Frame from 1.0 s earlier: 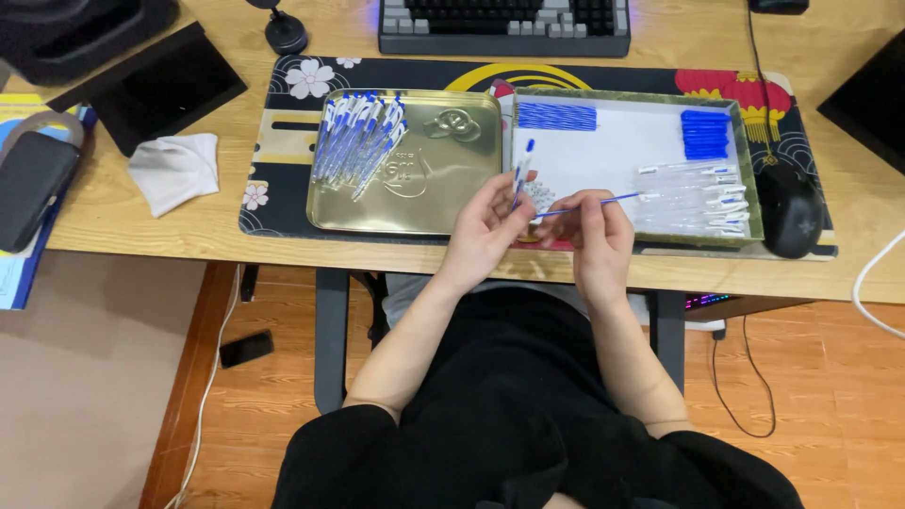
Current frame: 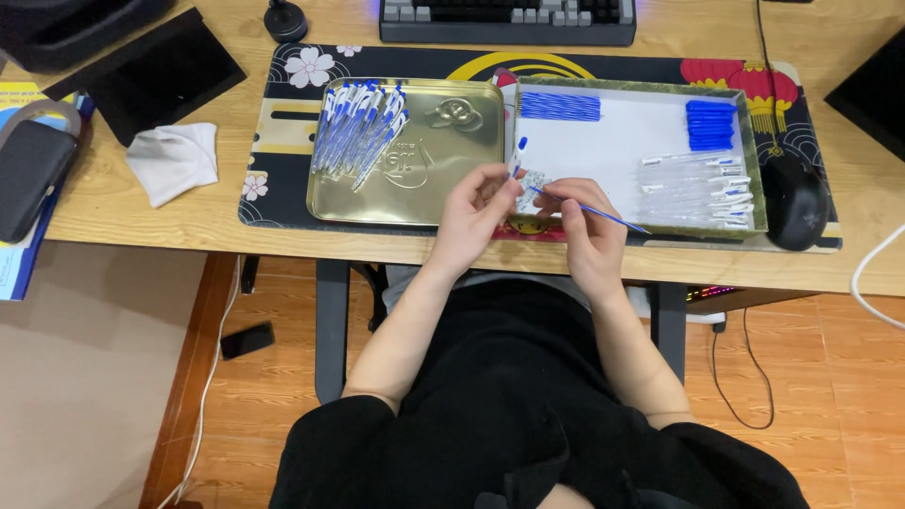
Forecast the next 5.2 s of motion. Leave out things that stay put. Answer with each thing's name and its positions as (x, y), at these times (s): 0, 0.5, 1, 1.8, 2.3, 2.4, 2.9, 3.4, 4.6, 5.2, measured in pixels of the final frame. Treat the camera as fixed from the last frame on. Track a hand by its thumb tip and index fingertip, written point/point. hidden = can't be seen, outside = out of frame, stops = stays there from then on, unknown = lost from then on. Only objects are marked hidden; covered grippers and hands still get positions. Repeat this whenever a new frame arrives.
clear pen barrel with white clip: (516, 168) (516, 186) (521, 194) (530, 218) (529, 212) (530, 219) (532, 224) (543, 228) (562, 245) (541, 216)
thin blue ink refill: (591, 211) (587, 218) (567, 233) (587, 221) (623, 196) (648, 183) (623, 214) (682, 206) hidden hidden
blue plastic pen plunger: (520, 148) (524, 166) (505, 159) (531, 197) (540, 196) (550, 203) (565, 207) (607, 202) (707, 102) hidden
left hand: (514, 183)/(520, 171) (516, 183)/(521, 177) (518, 184)/(516, 165) (538, 217)/(529, 192) (543, 221)/(535, 196) (548, 224)/(537, 200) (547, 223)/(543, 209) (560, 231)/(558, 214) (572, 253)/(578, 240) (548, 222)/(556, 208)
right hand: (569, 196)/(543, 191) (555, 203)/(536, 193) (538, 208)/(528, 192) (547, 210)/(534, 209) (606, 185)/(577, 162) (627, 177)/(612, 142) (573, 198)/(570, 191) (636, 188)/(619, 188) (698, 100)/(706, 90) (667, 113)/(665, 113)

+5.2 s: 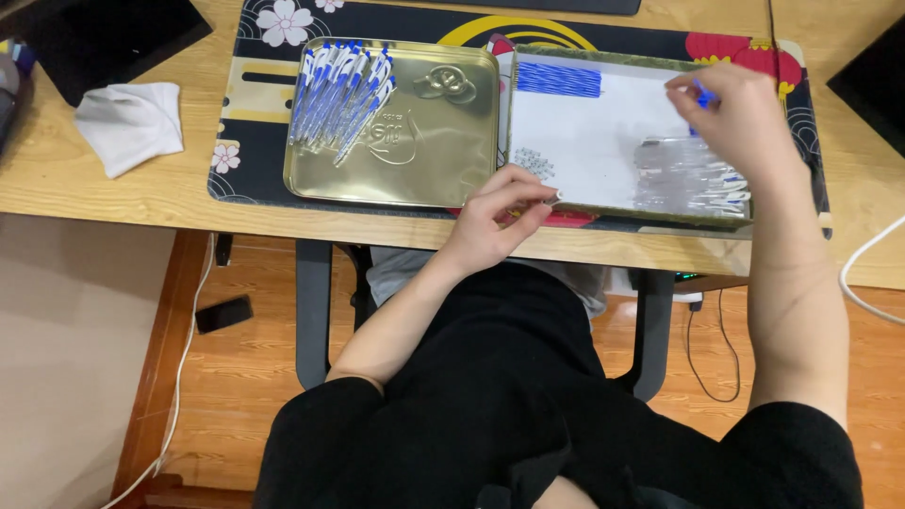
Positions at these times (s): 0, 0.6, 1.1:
clear pen barrel with white clip: (539, 202) (519, 193) (559, 159)
left hand: (546, 209)/(555, 194) (504, 182)/(497, 141) (505, 162)/(500, 150)
right hand: (674, 93)/(670, 93) (544, 233)/(532, 208) (626, 163)/(618, 148)

